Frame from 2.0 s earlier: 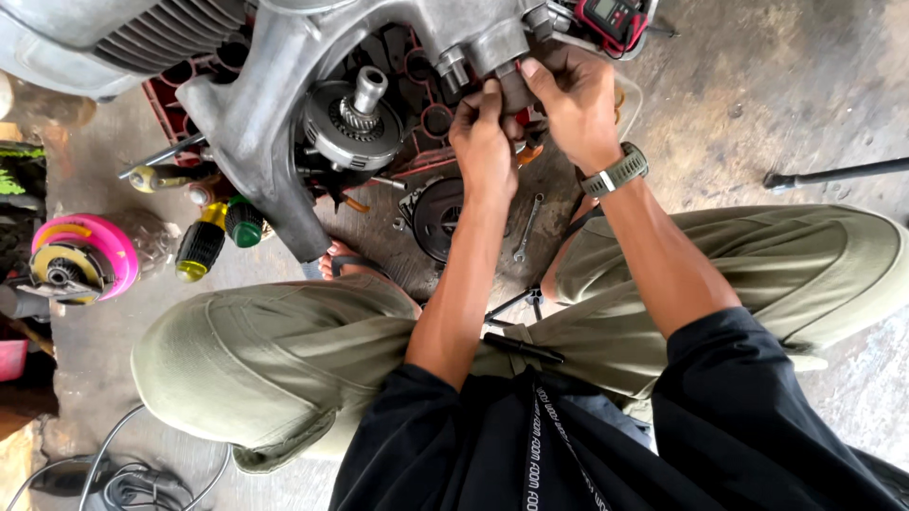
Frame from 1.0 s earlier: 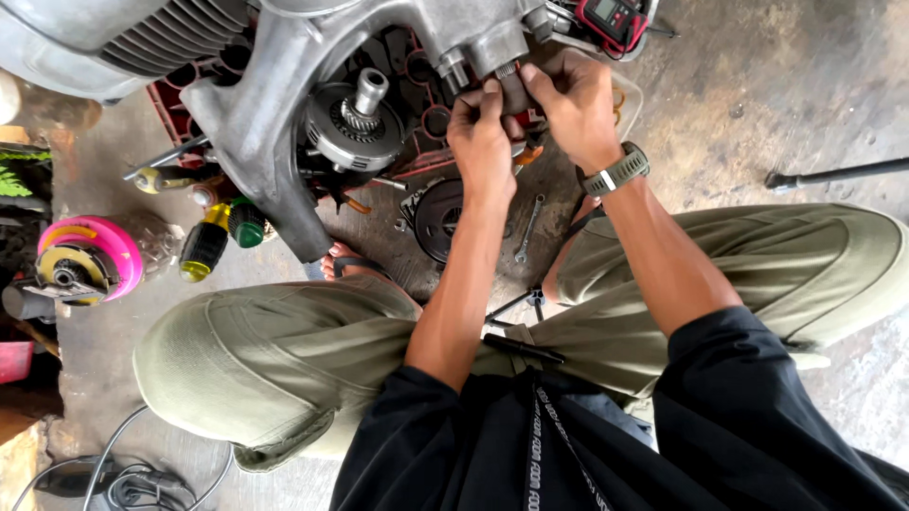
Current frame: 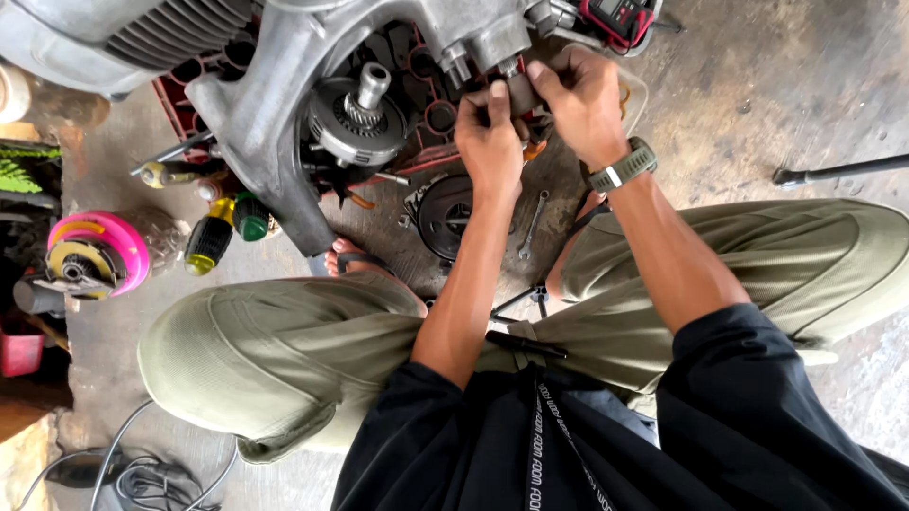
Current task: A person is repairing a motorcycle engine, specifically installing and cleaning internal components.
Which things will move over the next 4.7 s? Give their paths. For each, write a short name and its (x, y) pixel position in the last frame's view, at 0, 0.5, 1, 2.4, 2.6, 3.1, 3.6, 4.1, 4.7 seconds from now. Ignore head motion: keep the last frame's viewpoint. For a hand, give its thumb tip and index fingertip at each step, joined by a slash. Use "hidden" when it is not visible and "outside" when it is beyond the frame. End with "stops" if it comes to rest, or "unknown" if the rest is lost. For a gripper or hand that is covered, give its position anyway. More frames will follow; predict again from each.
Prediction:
gray-brown sandpaper strip: (524, 94) (533, 98) (530, 94) (527, 94) (529, 92) (527, 91) (539, 102) (544, 67) (529, 72)
right hand: (533, 65)/(552, 88) (543, 66)/(557, 85) (533, 70)/(540, 81) (521, 66)/(540, 85) (523, 64)/(549, 84) (524, 66)/(543, 84) (540, 118)/(535, 73) (546, 63)/(540, 57) (525, 64)/(525, 66)

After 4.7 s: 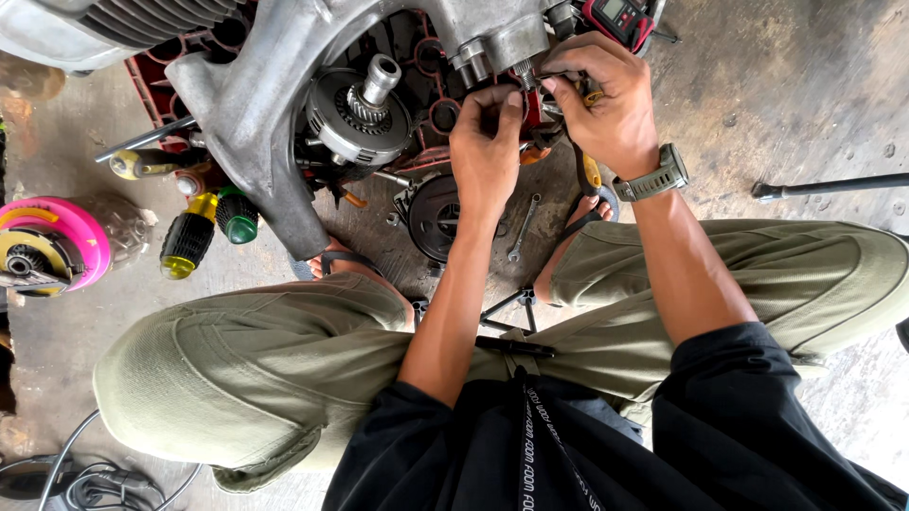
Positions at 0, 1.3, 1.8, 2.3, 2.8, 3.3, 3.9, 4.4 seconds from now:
left hand: (512, 99)/(515, 96) (525, 88)/(530, 75) (517, 88)/(517, 81) (541, 89)/(538, 80) (516, 98)/(511, 87) (526, 98)/(518, 84) stops
right hand: (546, 68)/(545, 70) (570, 78)/(555, 67) (569, 75)/(556, 66) (564, 82)/(558, 75) (548, 68)/(551, 66) (553, 65)/(553, 69) (559, 60)/(549, 73) (578, 68)/(548, 75)

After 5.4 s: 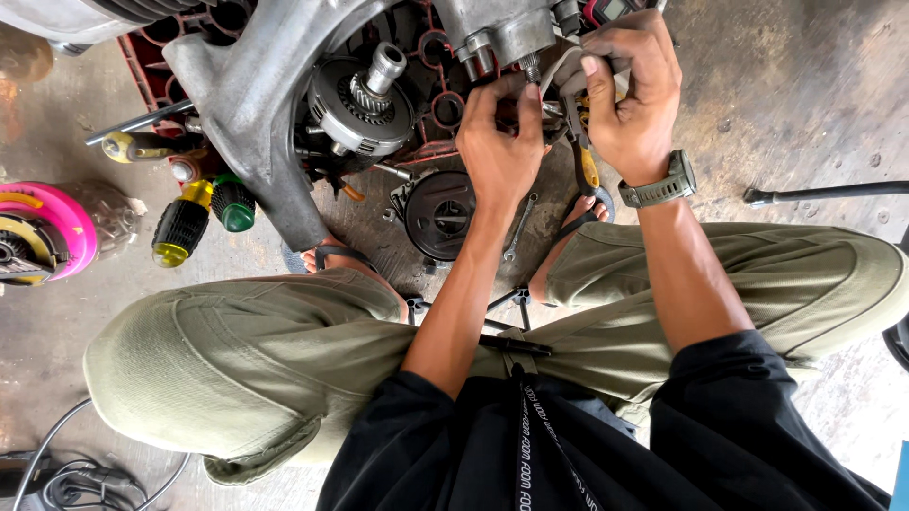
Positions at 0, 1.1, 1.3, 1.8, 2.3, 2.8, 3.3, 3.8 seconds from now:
gray-brown sandpaper strip: (565, 60) (544, 79) (541, 80) (540, 78) (553, 70) (550, 75) (547, 74) (576, 65)
left hand: (534, 92)/(524, 79) (506, 93)/(516, 81) (508, 93)/(516, 81) (515, 96)/(514, 80) (526, 83)/(526, 73) (518, 87)/(521, 75) (515, 88)/(516, 78) (497, 90)/(496, 82)
right hand: (594, 50)/(592, 46) (544, 66)/(547, 62) (545, 67)/(547, 65) (572, 63)/(546, 65) (552, 67)/(552, 60) (577, 67)/(556, 60) (584, 66)/(557, 61) (589, 68)/(579, 56)

